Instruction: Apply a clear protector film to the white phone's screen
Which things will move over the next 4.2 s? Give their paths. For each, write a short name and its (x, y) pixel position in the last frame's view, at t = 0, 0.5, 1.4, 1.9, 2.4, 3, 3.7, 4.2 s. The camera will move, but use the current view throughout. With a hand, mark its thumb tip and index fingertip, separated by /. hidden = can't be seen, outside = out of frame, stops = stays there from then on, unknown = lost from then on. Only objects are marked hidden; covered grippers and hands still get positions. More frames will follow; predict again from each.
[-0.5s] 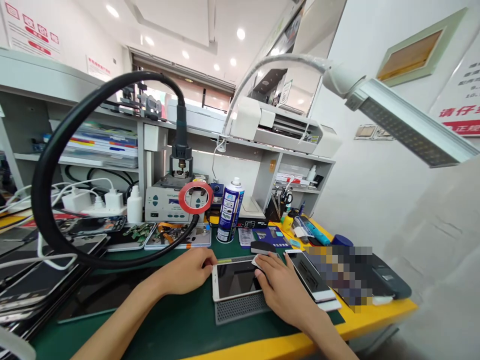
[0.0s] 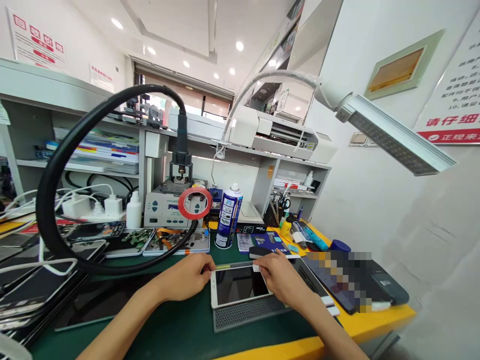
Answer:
small white wipe: (257, 267) (260, 254) stops
right hand: (265, 267)/(251, 267) (261, 235)/(263, 235) (249, 199)/(252, 199) unknown

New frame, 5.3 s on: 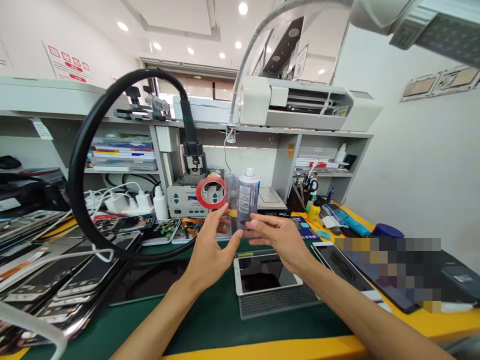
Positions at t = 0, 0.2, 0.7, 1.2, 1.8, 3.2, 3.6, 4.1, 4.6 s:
clear plastic film: (242, 204) (227, 206) (228, 210) (234, 211) (232, 216) (294, 192) (278, 190) hidden hidden
left hand: (239, 230)/(230, 205) (236, 227)/(224, 203) (242, 231)/(228, 206) (226, 223)/(223, 209) (205, 212)/(217, 202) (249, 248)/(247, 224) (245, 245)/(244, 225) (243, 243)/(243, 226) (242, 242)/(242, 228)
right hand: (251, 221)/(249, 214) (239, 227)/(235, 216) (239, 232)/(232, 222) (247, 225)/(244, 218) (252, 227)/(250, 223) (289, 203)/(290, 202) (282, 183)/(285, 182) unknown

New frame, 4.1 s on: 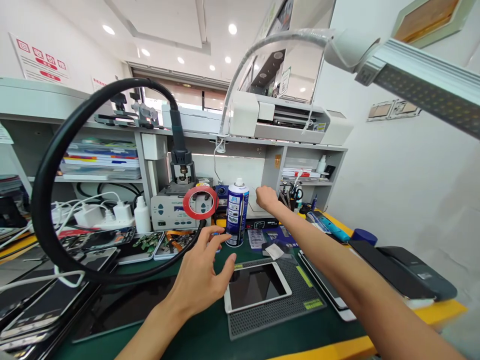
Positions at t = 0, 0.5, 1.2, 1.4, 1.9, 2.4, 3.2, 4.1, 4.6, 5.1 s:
clear protector film: hidden hidden (269, 237) (270, 237) (272, 249) (257, 276) (254, 279) (255, 281) stops
left hand: (232, 255)/(232, 237) (231, 255)/(231, 239) (229, 254)/(231, 247) (229, 253)/(230, 246) (226, 243)/(224, 240) (235, 261)/(233, 254) (233, 287)/(234, 268) (236, 296)/(232, 281) (237, 298)/(233, 279) (238, 298)/(230, 283)

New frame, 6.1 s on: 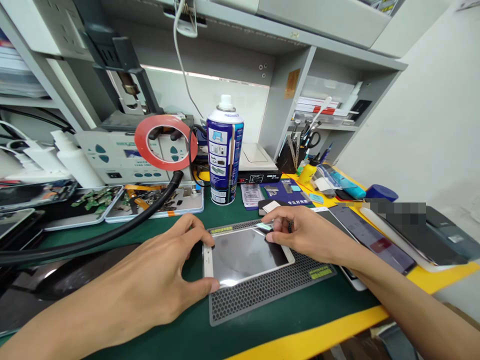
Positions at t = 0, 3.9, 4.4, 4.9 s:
black squeegee card with gray edge: (265, 205) (278, 201) (294, 170) (255, 236)
clear protector film: (247, 254) (250, 254) (250, 253) (239, 264)
left hand: (218, 276)/(209, 249) (220, 279)/(229, 259) (217, 275)/(228, 252) (219, 278)/(230, 259)
right hand: (267, 235)/(263, 226) (292, 209)/(278, 190) (309, 178)/(301, 172) (265, 237)/(271, 235)

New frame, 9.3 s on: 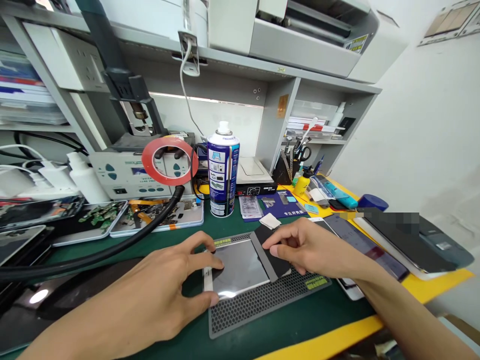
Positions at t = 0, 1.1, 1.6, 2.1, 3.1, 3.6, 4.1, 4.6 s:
black squeegee card with gray edge: (271, 252) (240, 264) (236, 266) (246, 264) (242, 268) (231, 270) (222, 274) (219, 274)
clear protector film: hidden (230, 273) (225, 274) (218, 269) (218, 269) (218, 269) hidden hidden
right hand: (268, 247)/(263, 254) (237, 262)/(233, 270) (239, 266)/(233, 272) (247, 269)/(233, 268) (249, 269)/(232, 271) (237, 275)/(222, 276) (228, 275)/(214, 277) (223, 275)/(211, 283)

